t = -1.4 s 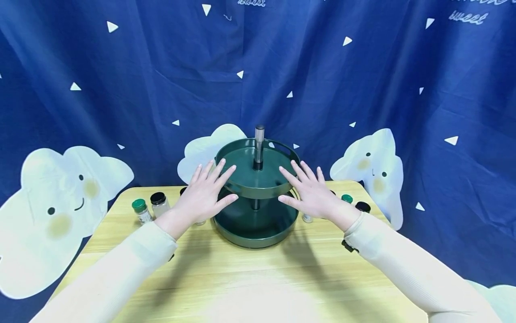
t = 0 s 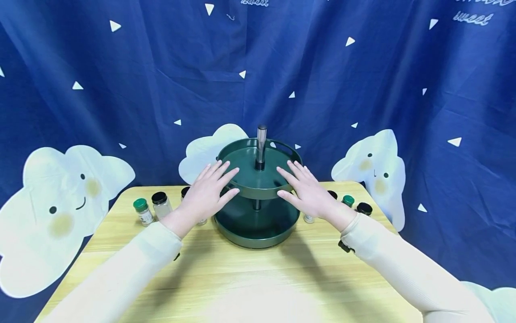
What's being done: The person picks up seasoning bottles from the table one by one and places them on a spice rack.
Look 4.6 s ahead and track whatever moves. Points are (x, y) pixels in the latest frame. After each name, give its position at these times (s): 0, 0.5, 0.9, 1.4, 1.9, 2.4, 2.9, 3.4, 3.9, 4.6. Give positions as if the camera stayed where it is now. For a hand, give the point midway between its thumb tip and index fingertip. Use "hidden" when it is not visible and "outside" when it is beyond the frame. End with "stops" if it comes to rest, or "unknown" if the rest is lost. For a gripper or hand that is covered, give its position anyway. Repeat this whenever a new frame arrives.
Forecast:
right hand: (277, 180) (277, 180) (276, 180) (277, 181) (278, 183) (280, 183) (284, 183) (289, 184) (295, 184) (302, 186)

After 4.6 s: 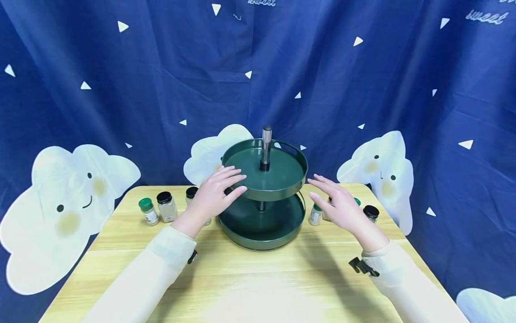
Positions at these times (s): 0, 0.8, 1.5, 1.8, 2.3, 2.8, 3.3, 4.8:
right hand: (308, 187) (313, 192) (313, 198) (313, 200) (313, 203) stops

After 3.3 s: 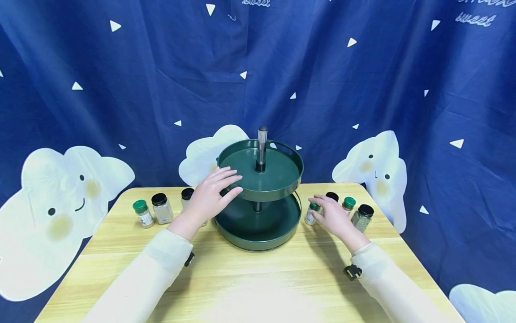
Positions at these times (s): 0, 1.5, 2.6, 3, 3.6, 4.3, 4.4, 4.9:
small seasoning bottle with green cap: (312, 214) (312, 213) (313, 213) (314, 210) (317, 205) (316, 198) (316, 197) (317, 191)
right hand: (310, 206) (309, 204) (311, 202) (313, 197) (316, 190) (316, 184) (316, 182) (318, 177)

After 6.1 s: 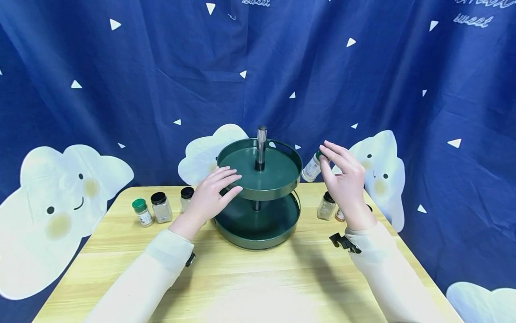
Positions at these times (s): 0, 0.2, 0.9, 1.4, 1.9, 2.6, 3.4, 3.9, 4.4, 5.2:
small seasoning bottle with green cap: (313, 167) (310, 164) (302, 157) (296, 162) stops
right hand: (321, 150) (318, 146) (307, 141) (300, 145) (296, 147) (294, 148) (292, 147) (293, 147) (295, 147) (300, 151)

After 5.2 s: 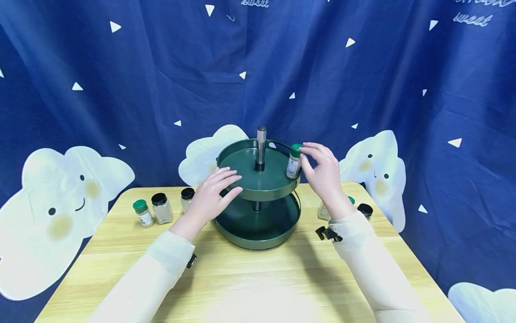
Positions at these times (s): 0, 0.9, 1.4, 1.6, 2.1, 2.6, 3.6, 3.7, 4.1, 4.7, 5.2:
right hand: (299, 151) (307, 160) (311, 164) (313, 166) (317, 171) (321, 175) (326, 181) (326, 181) (326, 184) (328, 187) (327, 191)

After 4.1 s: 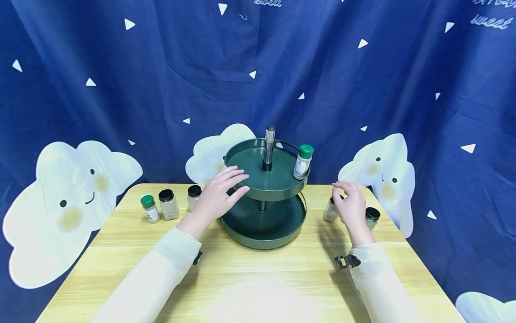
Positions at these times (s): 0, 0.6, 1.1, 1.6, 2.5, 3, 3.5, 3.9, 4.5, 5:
right hand: (334, 186) (335, 189) (333, 193) (332, 196) (332, 197) (331, 198) (330, 199) (329, 200) (329, 197) (326, 193)

